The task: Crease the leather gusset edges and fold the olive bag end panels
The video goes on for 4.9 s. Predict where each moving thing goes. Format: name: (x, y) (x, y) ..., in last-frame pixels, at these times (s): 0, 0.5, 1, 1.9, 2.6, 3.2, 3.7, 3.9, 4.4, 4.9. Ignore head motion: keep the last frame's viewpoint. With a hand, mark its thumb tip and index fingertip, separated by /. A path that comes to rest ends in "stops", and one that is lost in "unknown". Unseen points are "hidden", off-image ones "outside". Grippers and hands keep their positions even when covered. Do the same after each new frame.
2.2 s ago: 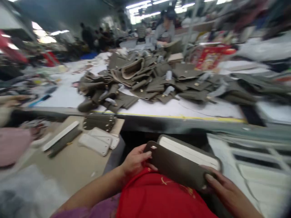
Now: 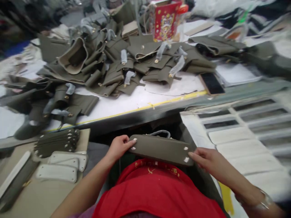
olive leather panel with four metal studs: (161, 150) (155, 146) (153, 148) (150, 147) (147, 148) (151, 147) (151, 146) (151, 146) (148, 146) (153, 147)
left hand: (134, 140)/(126, 146) (130, 139)/(125, 144) (131, 141)/(124, 144) (126, 143)/(122, 145) (127, 144)/(122, 145) (128, 144)/(123, 149) (126, 143)/(123, 149) (127, 143)/(122, 150) (126, 142)/(125, 146) (129, 143)/(126, 147)
right hand: (185, 152)/(195, 162) (179, 150)/(191, 160) unknown

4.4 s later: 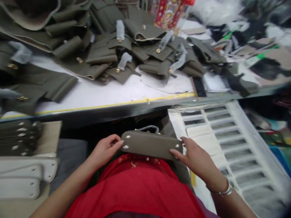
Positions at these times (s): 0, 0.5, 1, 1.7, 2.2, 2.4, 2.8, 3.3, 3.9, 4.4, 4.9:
olive leather panel with four metal studs: (151, 146) (157, 147) (156, 154) (159, 147) (160, 148) (160, 148) (161, 148) (159, 147) (157, 147) (159, 148) (162, 148)
left hand: (127, 142)/(123, 146) (129, 142)/(123, 146) (126, 142)/(120, 145) (132, 143)/(125, 147) (133, 144)/(126, 147) (133, 144)/(125, 147) (134, 143)/(127, 148) (131, 140)/(124, 146) (130, 143)/(119, 146) (181, 166)/(185, 142) (181, 162)/(184, 144)
right hand: (171, 150)/(177, 142) (189, 153)/(191, 160) (197, 162)/(197, 168) (192, 151)/(190, 157) (190, 151)/(190, 157) (189, 152)/(191, 158) (188, 150)/(191, 158) (184, 149)/(188, 158) (183, 149)/(187, 158) (188, 152)/(190, 158) (191, 153)/(193, 159)

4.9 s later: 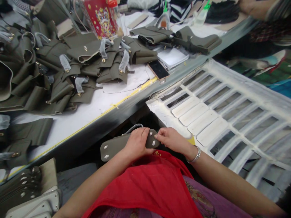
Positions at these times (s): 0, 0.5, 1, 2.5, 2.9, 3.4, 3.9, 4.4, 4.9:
olive leather panel with four metal studs: (129, 144) (128, 142) (128, 144) (127, 144) (126, 144) (122, 145) (119, 147) (116, 149) (116, 146)
left hand: (153, 148)/(150, 130) (153, 148)/(149, 130) (153, 149)/(148, 129) (147, 150)/(144, 131) (148, 151)/(150, 136) (96, 152)/(96, 153) (95, 152)/(96, 154) (96, 154)/(95, 156) (97, 150)/(96, 153)
right hand: (155, 135)/(160, 140) (154, 135)/(159, 139) (154, 136)/(160, 138) (151, 136)/(154, 132) (151, 136)/(153, 132) (117, 156)/(111, 135) (102, 158)/(100, 143) stops

